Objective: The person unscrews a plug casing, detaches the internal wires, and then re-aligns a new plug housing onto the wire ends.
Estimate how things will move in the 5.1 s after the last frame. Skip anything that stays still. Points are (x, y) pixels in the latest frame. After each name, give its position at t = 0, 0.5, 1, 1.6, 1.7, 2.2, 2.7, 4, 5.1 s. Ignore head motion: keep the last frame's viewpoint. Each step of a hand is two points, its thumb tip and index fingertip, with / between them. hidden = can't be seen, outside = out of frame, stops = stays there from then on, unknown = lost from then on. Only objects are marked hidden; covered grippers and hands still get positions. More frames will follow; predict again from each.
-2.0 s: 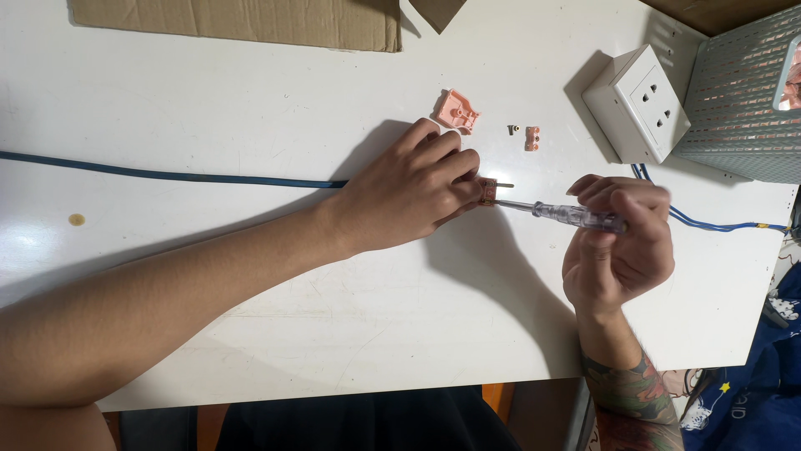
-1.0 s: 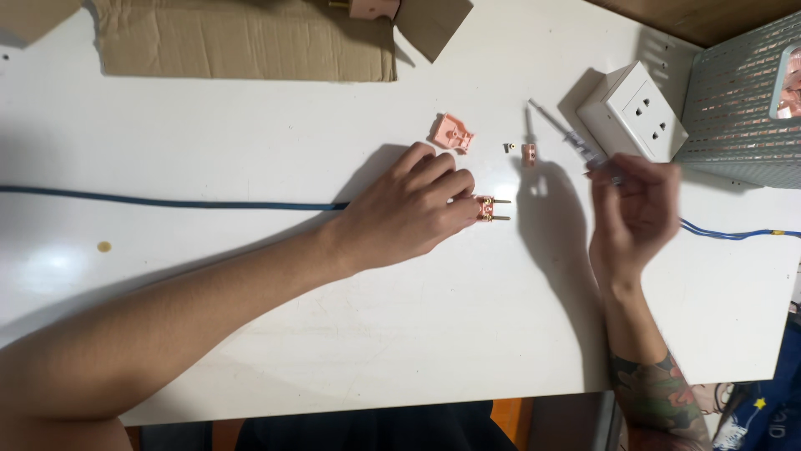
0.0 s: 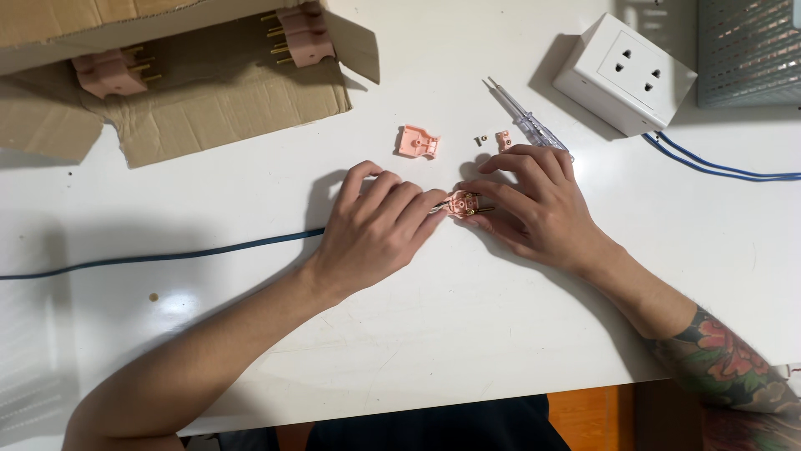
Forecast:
dark blue cable with stripped ends: (200, 253) (210, 260) (203, 271) (179, 274) (188, 276) (221, 207) stops
pink plug base with brass prongs: (462, 204) (470, 201) (474, 199) (477, 201) (478, 202) (479, 202) (475, 201) (468, 202) (468, 201)
small pink clamp piece: (503, 142) (503, 142) (503, 142) (503, 142) (503, 142) (503, 142) (503, 142) (482, 201) (479, 201)
left hand: (448, 202)/(435, 196) (439, 196)/(429, 204) (428, 182)/(423, 173) (401, 112)/(394, 107) (406, 118)/(399, 110) (481, 228)/(492, 181) (466, 210)/(480, 183) (472, 213)/(474, 169) (473, 214)/(471, 172)
right hand: (465, 216)/(467, 186) (479, 212)/(476, 181) (478, 213)/(482, 183) (480, 216)/(484, 187) (479, 218)/(485, 187) (493, 210)/(491, 178) (555, 124)/(575, 105) (488, 211)/(487, 185) (523, 168)/(531, 146)

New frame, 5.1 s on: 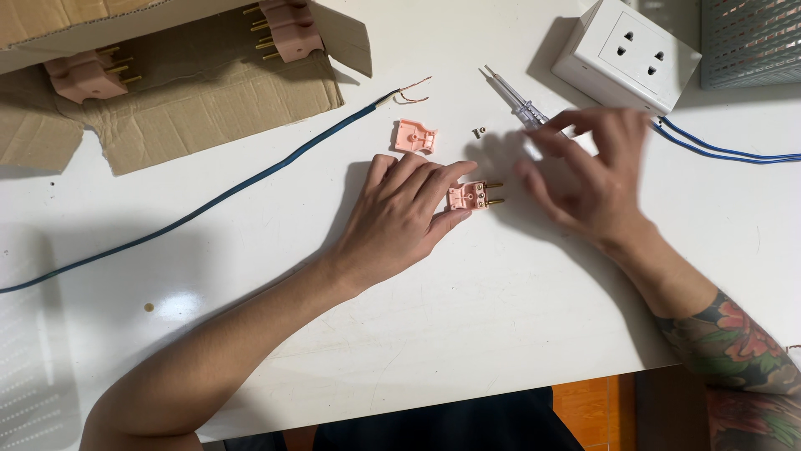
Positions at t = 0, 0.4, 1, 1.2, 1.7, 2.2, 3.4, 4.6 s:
clear-handled tester screwdriver: (527, 111) (526, 113) (571, 140) (574, 186) (560, 201) (552, 203) (518, 201) (524, 205)
left hand: (473, 209)/(470, 166) (503, 222)/(486, 166) (474, 200)/(456, 186) (474, 193)/(451, 184) (470, 182)/(448, 180) (471, 182)/(446, 181) (441, 174)/(436, 182) (439, 176)/(442, 186)
right hand: (524, 159)/(532, 136) (538, 117)/(548, 112) (589, 150)/(598, 138) (612, 213)/(596, 181) (585, 231)/(591, 197) (576, 232)/(581, 199) (571, 227)/(569, 203) (582, 234)/(582, 201)

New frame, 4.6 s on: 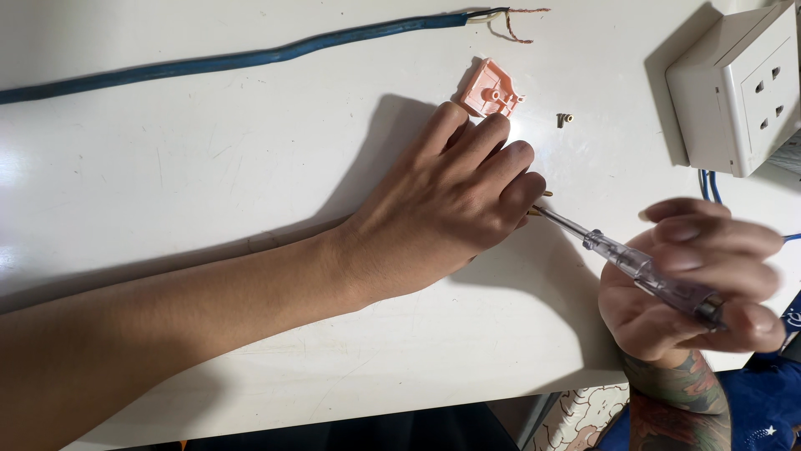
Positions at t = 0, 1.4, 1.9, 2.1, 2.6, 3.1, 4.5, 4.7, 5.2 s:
clear-handled tester screwdriver: (632, 263) (673, 159) (631, 94) (620, 95) (629, 98) stops
pink plug base with brass prongs: (536, 204) (528, 201) (515, 200) (515, 200) (515, 200) (532, 210) (503, 204) stops
pink plug cover: (492, 91) (492, 91) (492, 91) (492, 91) (499, 104) (566, 189) (505, 196) stops
left hand: (506, 166)/(511, 185) (534, 203)/(523, 190) (525, 229)/(574, 181) (547, 233)/(593, 171) (510, 138)/(536, 102) (619, 258)/(581, 221) (496, 219)/(579, 150) (497, 221)/(583, 153) (514, 224)/(574, 176)
right hand: (685, 322)/(746, 304) (717, 188)/(753, 223) (656, 138)/(685, 121) (642, 135)/(669, 115) (653, 144)/(684, 123) (555, 240)/(611, 200) (520, 227)/(540, 190) (520, 226)/(540, 188) (524, 219)/(533, 201)

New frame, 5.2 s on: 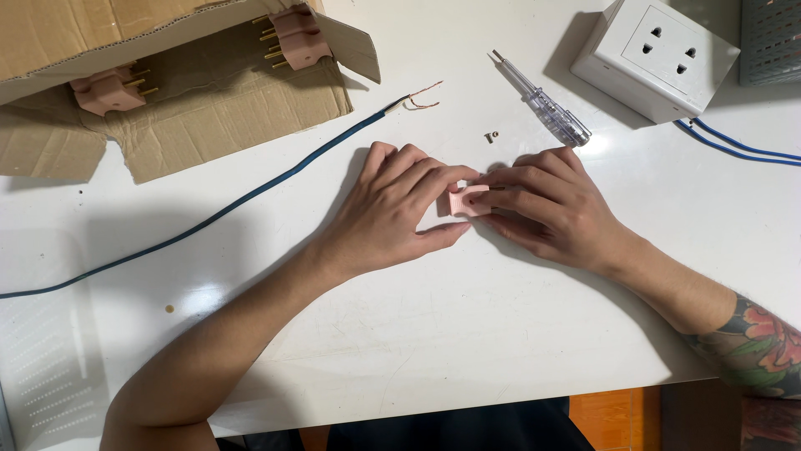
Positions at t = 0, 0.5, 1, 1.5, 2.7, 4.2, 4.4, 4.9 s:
pink plug base with brass prongs: (471, 207) (480, 215) (477, 210) (483, 218) (482, 210) (479, 211) (470, 192) (465, 173)
pink plug cover: (468, 200) (481, 208) (476, 206) (483, 215) (482, 206) (481, 209) (470, 189) (465, 168)
small metal screw: (488, 138) (488, 138) (488, 138) (488, 138) (488, 138) (530, 136) (533, 167) (477, 188)
small metal nut: (496, 134) (496, 134) (496, 134) hidden (510, 152) hidden hidden hidden
left hand: (464, 218)/(474, 173) (466, 210)/(474, 206) (468, 207)/(467, 216) (465, 212)/(473, 218) (467, 209)/(457, 223) (475, 226)/(476, 231) (467, 207)/(455, 211) (469, 194)/(435, 177)
right hand: (482, 214)/(477, 199) (489, 223)/(493, 199) (519, 199)/(521, 175) (498, 120)/(503, 121) (522, 155)/(520, 156) (532, 139)/(543, 136) (548, 170)/(558, 169) (487, 189)/(495, 189)

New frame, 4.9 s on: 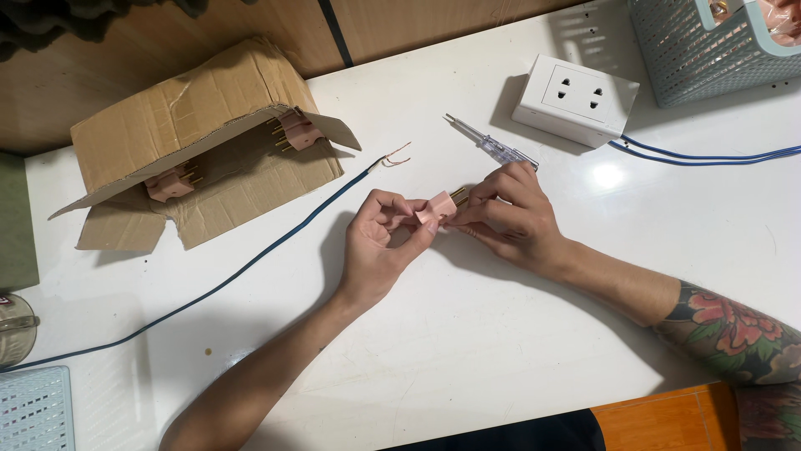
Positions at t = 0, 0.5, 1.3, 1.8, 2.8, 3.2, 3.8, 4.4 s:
clear-handled tester screwdriver: (493, 147) (493, 147) (493, 147) (491, 149) (457, 208) (458, 210) (454, 209) (464, 215)
pink plug base with brass prongs: (438, 210) (439, 210) (435, 207) (421, 193) (395, 181) (396, 182) (393, 192) (409, 223)
pink plug cover: (436, 207) (436, 207) (433, 203) (418, 191) (392, 177) (393, 179) (390, 189) (406, 221)
small metal screw: (446, 220) hidden hidden (420, 196) (399, 186) (401, 187) hidden hidden
left hand: (437, 225)/(408, 216) (435, 226)/(410, 218) (435, 222)/(407, 218) (413, 207)/(385, 203) (393, 195)/(362, 201) (397, 196)/(365, 207) (396, 205)/(380, 191) (407, 230)/(404, 238)
right hand: (451, 219)/(456, 219) (449, 219)/(453, 215) (451, 210)/(455, 206) (481, 166)/(494, 136) (459, 208)/(459, 200) (458, 208)/(459, 203) (454, 224)/(459, 198) (463, 230)/(476, 206)

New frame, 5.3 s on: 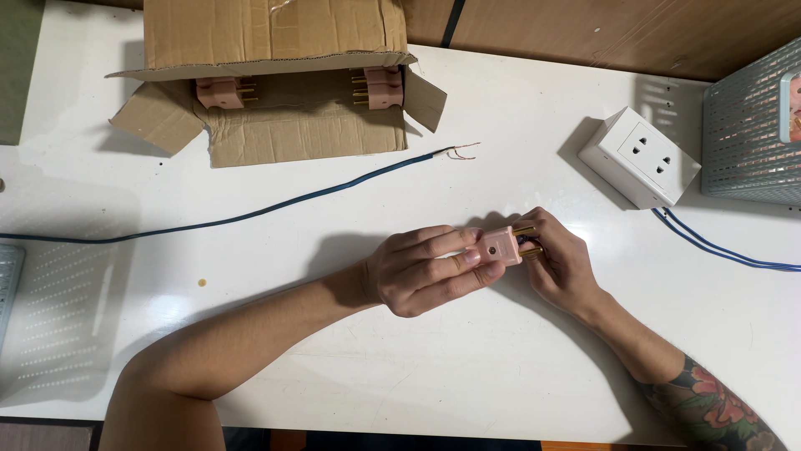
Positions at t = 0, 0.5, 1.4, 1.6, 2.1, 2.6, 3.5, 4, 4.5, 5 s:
clear-handled tester screwdriver: (526, 241) (528, 247) (515, 229) (512, 231) (510, 233) (507, 233) (507, 234) (508, 230) (506, 237) (521, 243)
pink plug base with brass prongs: (499, 248) (499, 253) (467, 180) (465, 180) (467, 184) (466, 187) (463, 184) (464, 184) (478, 216) (495, 250)
pink plug cover: (498, 247) (498, 252) (465, 178) (463, 177) (465, 181) (464, 184) (462, 180) (462, 181) (477, 213) (494, 249)
left hand: (493, 263)/(498, 269) (488, 256)/(502, 273) (465, 197)/(455, 167) (464, 196)/(454, 165) (463, 204)/(457, 171) (464, 200)/(464, 180) (461, 200)/(454, 171) (461, 200)/(455, 171) (469, 224)/(467, 231) (487, 249)/(490, 265)
right hand: (522, 243)/(509, 239) (520, 243)/(506, 236) (515, 239)/(515, 218) (512, 241)/(513, 220) (514, 241)/(505, 226) (506, 245)/(505, 231) (509, 246)/(503, 235) (506, 245)/(519, 235) (500, 246)/(509, 232) (510, 248)/(517, 240)

